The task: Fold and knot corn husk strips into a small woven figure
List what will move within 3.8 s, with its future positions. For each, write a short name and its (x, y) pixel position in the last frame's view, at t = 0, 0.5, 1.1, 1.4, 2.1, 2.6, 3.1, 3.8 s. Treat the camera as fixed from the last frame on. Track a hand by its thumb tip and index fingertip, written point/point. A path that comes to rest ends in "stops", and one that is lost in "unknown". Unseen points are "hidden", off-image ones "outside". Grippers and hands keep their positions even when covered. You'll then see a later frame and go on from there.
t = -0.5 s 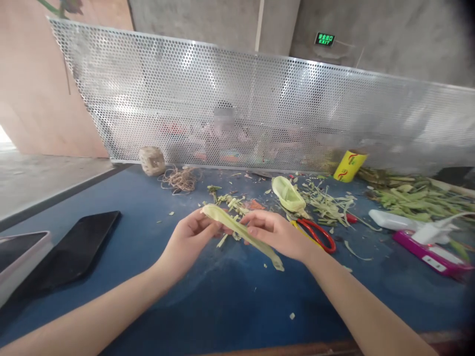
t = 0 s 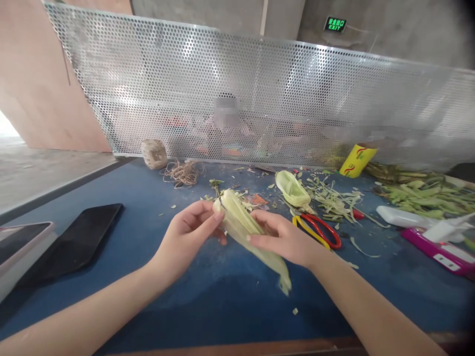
wide pale green corn husk: (251, 234) (245, 247) (253, 255) (251, 255) (262, 222) (374, 185) (313, 206) (313, 206)
narrow pale corn husk strip: hidden hidden hidden hidden (222, 214) (221, 235) (229, 258) (225, 265)
left hand: (225, 216)/(225, 219) (228, 213)/(223, 219) (241, 229)/(236, 218) (239, 227)/(234, 210) (233, 222)/(229, 222) (227, 218)/(222, 214) (238, 240)/(225, 228) (235, 227)/(230, 228)
right hand: (244, 239)/(239, 232) (242, 221)/(232, 218) (240, 219)/(239, 225) (241, 217)/(239, 221) (272, 191)/(272, 203) (398, 168)/(388, 166) (227, 223)/(222, 221) (235, 229)/(214, 228)

